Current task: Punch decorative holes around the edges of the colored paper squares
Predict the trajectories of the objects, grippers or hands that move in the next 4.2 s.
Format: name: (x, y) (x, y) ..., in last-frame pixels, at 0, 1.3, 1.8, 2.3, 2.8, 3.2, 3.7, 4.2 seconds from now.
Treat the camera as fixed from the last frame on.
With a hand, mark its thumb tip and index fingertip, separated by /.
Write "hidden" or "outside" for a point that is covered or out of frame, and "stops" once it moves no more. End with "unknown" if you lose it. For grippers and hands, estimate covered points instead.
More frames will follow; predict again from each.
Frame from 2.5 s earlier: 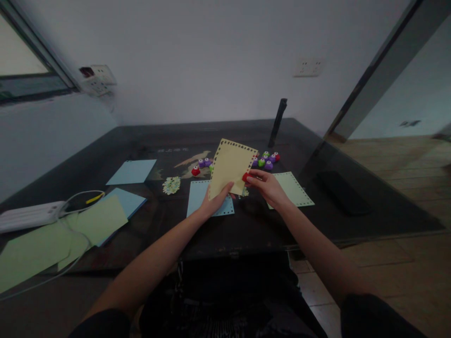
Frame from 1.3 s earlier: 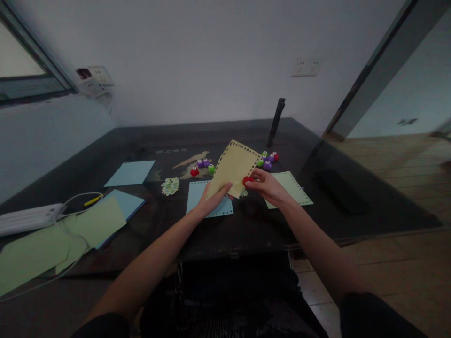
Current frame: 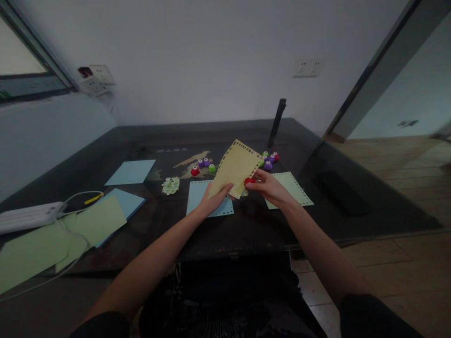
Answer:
yellow paper square: (235, 169) (232, 168) (233, 168) (230, 167) (226, 165) stops
red craft punch: (249, 182) (249, 178) (246, 178) (249, 175) (256, 170) (275, 154) (281, 159) (277, 163)
right hand: (247, 187)/(246, 174) (247, 182)/(250, 173) (247, 180)/(250, 172) (250, 175)/(252, 167) (257, 169)/(257, 164) (273, 153)/(273, 148) (278, 162)/(278, 159) (276, 157)/(276, 157)

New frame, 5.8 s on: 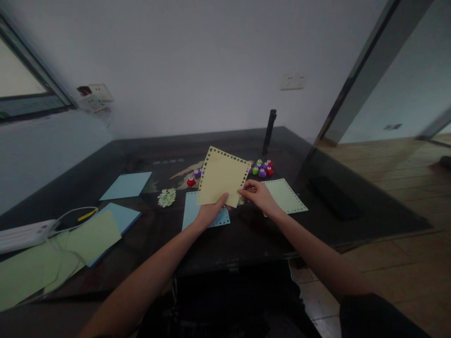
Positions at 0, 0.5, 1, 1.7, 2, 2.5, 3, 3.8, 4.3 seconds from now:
yellow paper square: (223, 177) (222, 178) (222, 176) (230, 182) (231, 182) (227, 179) (228, 179) (231, 179) (251, 165)
left hand: (226, 195)/(227, 209) (226, 195)/(227, 209) (227, 192)/(227, 196) (206, 180)/(205, 173) (228, 195)/(228, 200) (229, 198)/(227, 204) (229, 200)/(228, 204) (228, 197)/(227, 202) (229, 197)/(229, 200)
right hand: (237, 191)/(242, 191) (239, 187)/(242, 191) (239, 188)/(242, 192) (237, 190)/(239, 195) (234, 195)/(235, 197) (231, 198)/(232, 201) (231, 198)/(233, 201) (231, 195)/(235, 199) (249, 178)/(249, 181)

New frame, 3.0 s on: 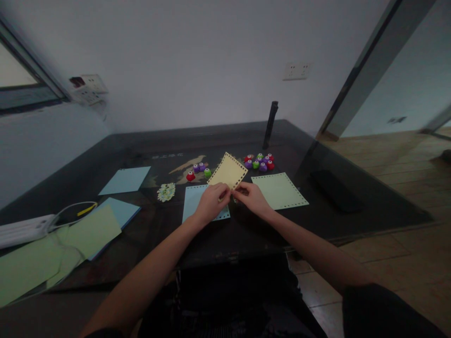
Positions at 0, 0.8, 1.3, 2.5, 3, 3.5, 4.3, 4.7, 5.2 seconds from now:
yellow paper square: (228, 173) (231, 173) (251, 158) (235, 163) stops
left hand: (229, 194)/(228, 199) (228, 191)/(227, 196) (229, 191)/(229, 194) (222, 179)/(225, 177) (222, 180)/(223, 176) (223, 181)/(224, 177) (223, 181)/(223, 176) (223, 182)/(222, 179) (215, 175)/(216, 179)
right hand: (231, 192)/(233, 195) (231, 189)/(235, 194) (249, 172)/(250, 175) (241, 183)/(239, 184) (238, 184)/(240, 189) (238, 186)/(240, 190) (252, 171)/(252, 169) (256, 170)/(258, 168) (260, 167)/(260, 167)

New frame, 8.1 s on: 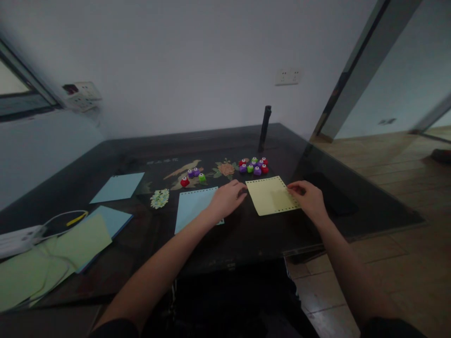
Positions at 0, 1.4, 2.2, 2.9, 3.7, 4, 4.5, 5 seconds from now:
blue paper square with punched edges: (195, 207) (195, 207) (198, 208) (207, 185) (213, 167) (226, 164) (236, 166) (236, 166)
left hand: (243, 195)/(246, 191) (203, 201)/(200, 190) (196, 191)/(194, 185) (196, 187)/(197, 189) (181, 183)/(181, 178) (184, 183)/(184, 176) (190, 184)/(186, 178) (188, 184)/(185, 181)
right hand: (289, 190)/(287, 188) (212, 195)/(212, 188) (212, 191)/(213, 190) (224, 171)/(223, 171) (223, 178)/(221, 172) (232, 175)/(232, 169) (240, 177)/(240, 173) (239, 181)/(239, 174)

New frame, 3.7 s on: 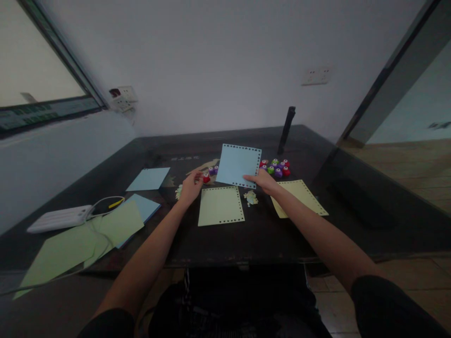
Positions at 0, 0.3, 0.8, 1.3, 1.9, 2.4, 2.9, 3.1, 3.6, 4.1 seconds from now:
blue paper square with punched edges: (239, 165) (253, 163) (262, 165) (263, 165) (267, 163) (270, 161) (270, 162) (271, 161) (271, 159) (269, 158)
purple craft punch: (216, 170) (216, 170) (216, 170) (216, 170) (216, 170) (216, 170) (216, 170) (216, 167) (221, 166) (241, 186)
left hand: (203, 179)/(204, 174) (207, 179)/(207, 173) (211, 181)/(207, 175) (210, 181)/(207, 177) (209, 181)/(208, 176) (211, 171)/(211, 165) (217, 173)/(219, 166) (218, 172)/(218, 168) (224, 167)/(224, 164) (239, 184)/(243, 181)
right hand: (244, 177)/(243, 171) (254, 174)/(254, 169) (262, 178)/(261, 174) (261, 181)/(261, 174) (262, 180)/(263, 173) (264, 179)/(265, 171) stops

